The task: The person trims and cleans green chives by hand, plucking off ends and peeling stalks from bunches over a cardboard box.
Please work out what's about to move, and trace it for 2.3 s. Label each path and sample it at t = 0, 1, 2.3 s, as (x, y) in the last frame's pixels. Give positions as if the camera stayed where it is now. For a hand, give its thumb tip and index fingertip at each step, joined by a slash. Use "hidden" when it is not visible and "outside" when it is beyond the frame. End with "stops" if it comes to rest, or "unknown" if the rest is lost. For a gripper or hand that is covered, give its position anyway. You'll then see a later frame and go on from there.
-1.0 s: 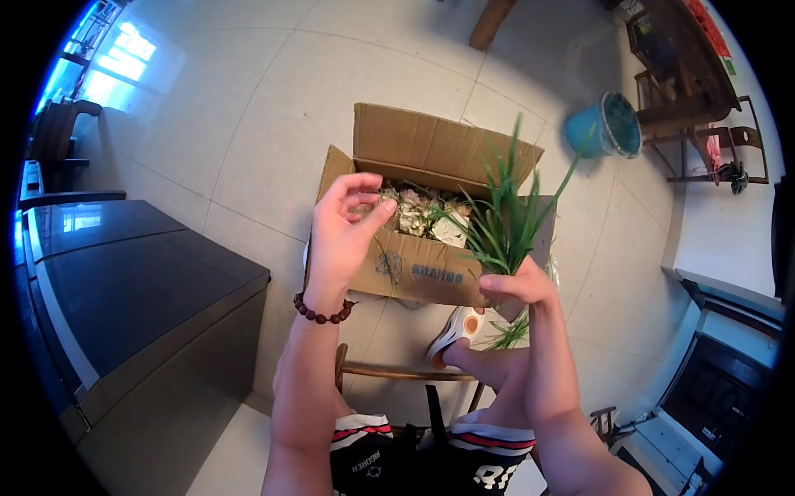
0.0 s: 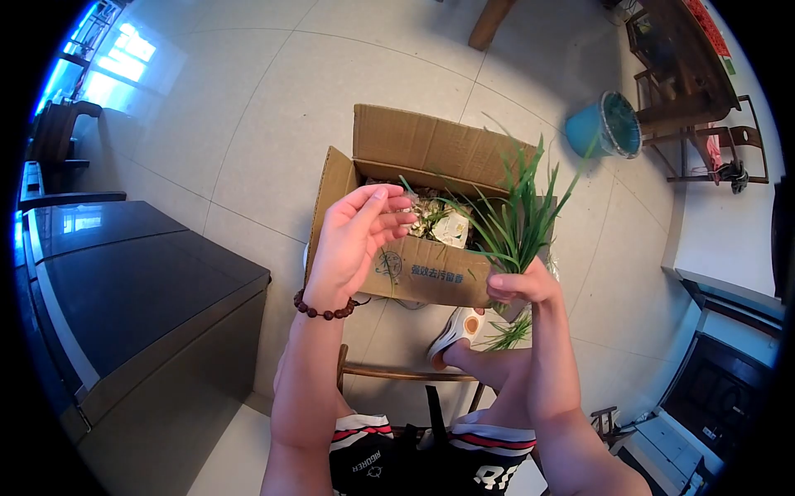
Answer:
bunch of green chives: (517, 236) (525, 234) (460, 246)
left hand: (380, 192)/(397, 189) (390, 196)/(401, 209) (426, 209)/(425, 201)
right hand: (493, 283)/(494, 268) (498, 283)/(507, 276) (464, 283)/(481, 287)

